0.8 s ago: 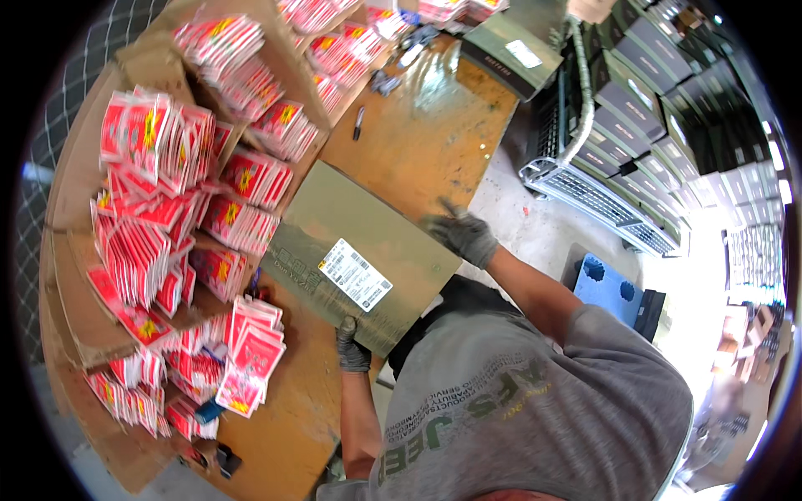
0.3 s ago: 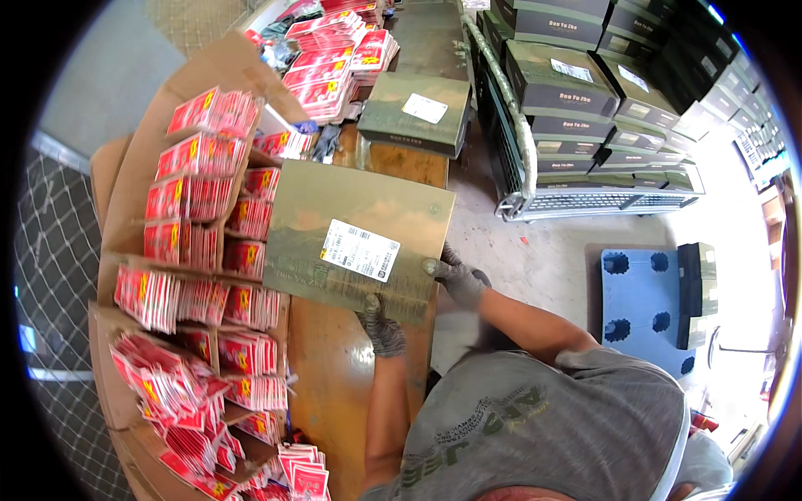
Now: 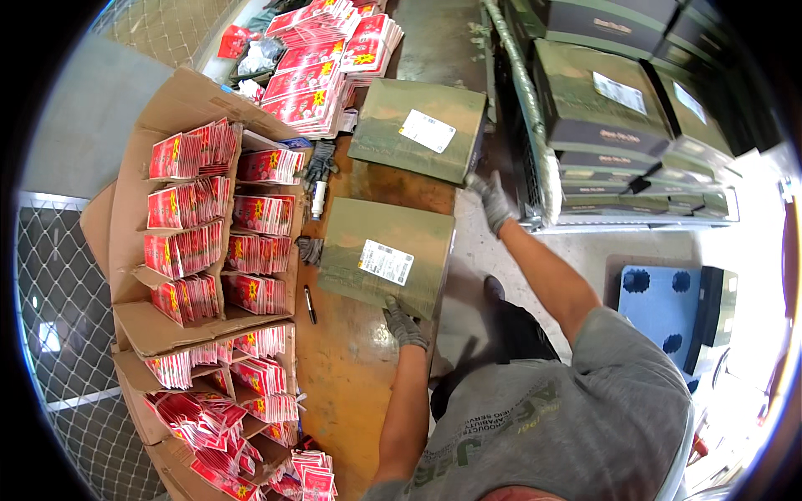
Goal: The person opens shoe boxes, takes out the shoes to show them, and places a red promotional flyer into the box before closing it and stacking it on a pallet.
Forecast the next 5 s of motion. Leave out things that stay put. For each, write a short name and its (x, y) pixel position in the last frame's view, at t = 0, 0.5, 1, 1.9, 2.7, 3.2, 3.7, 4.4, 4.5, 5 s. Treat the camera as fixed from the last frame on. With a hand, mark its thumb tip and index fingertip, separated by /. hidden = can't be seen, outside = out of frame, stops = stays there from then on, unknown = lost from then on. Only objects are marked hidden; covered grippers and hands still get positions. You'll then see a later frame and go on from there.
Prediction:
olive green shoe box with white label: (385, 257) (384, 262) (383, 253) hidden hidden hidden hidden hidden hidden (434, 254)
olive green shoe box with white label: (417, 129) (405, 120) (413, 122) (370, 251) (366, 261) (357, 258) (353, 261) (365, 257) (364, 253) (355, 259)
left hand: (389, 298)/(388, 296) (384, 304)/(384, 303) (386, 298)/(387, 293) (368, 306)/(368, 285) (347, 324)/(359, 299) (419, 348)/(396, 313) (341, 344)/(325, 328) (360, 308)/(370, 296) (351, 309)/(368, 297) (302, 314)/(326, 291)
right hand: (470, 180)/(474, 171) (465, 132)/(464, 122) (510, 155)/(490, 128) (432, 284)/(449, 256) (424, 302)/(432, 269) (459, 186)/(452, 167) (466, 225)/(457, 199) (453, 266)/(425, 222) (447, 261)/(420, 217) (396, 204)/(378, 186)

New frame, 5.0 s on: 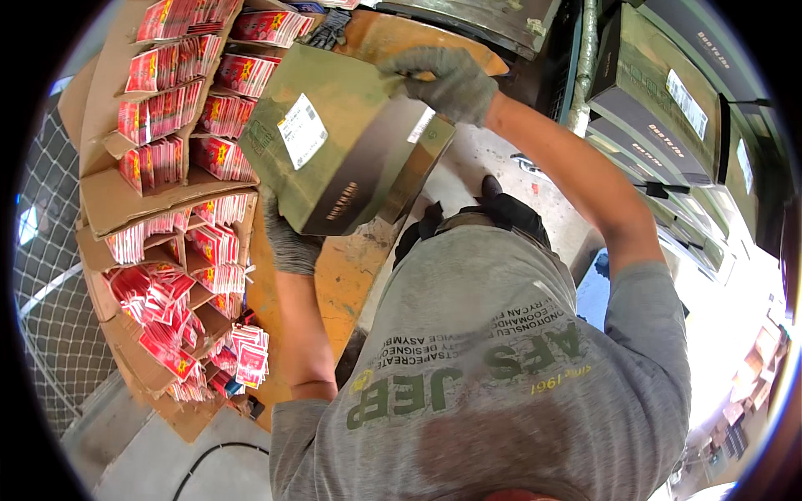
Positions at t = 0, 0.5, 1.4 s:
olive green shoe box with white label: (333, 140) (316, 129) (347, 132)
left hand: (260, 190)/(293, 168) (222, 175)/(265, 156) (329, 199)/(327, 182)
right hand: (397, 94)/(383, 68) (336, 52)/(330, 36) (464, 151)/(471, 127)

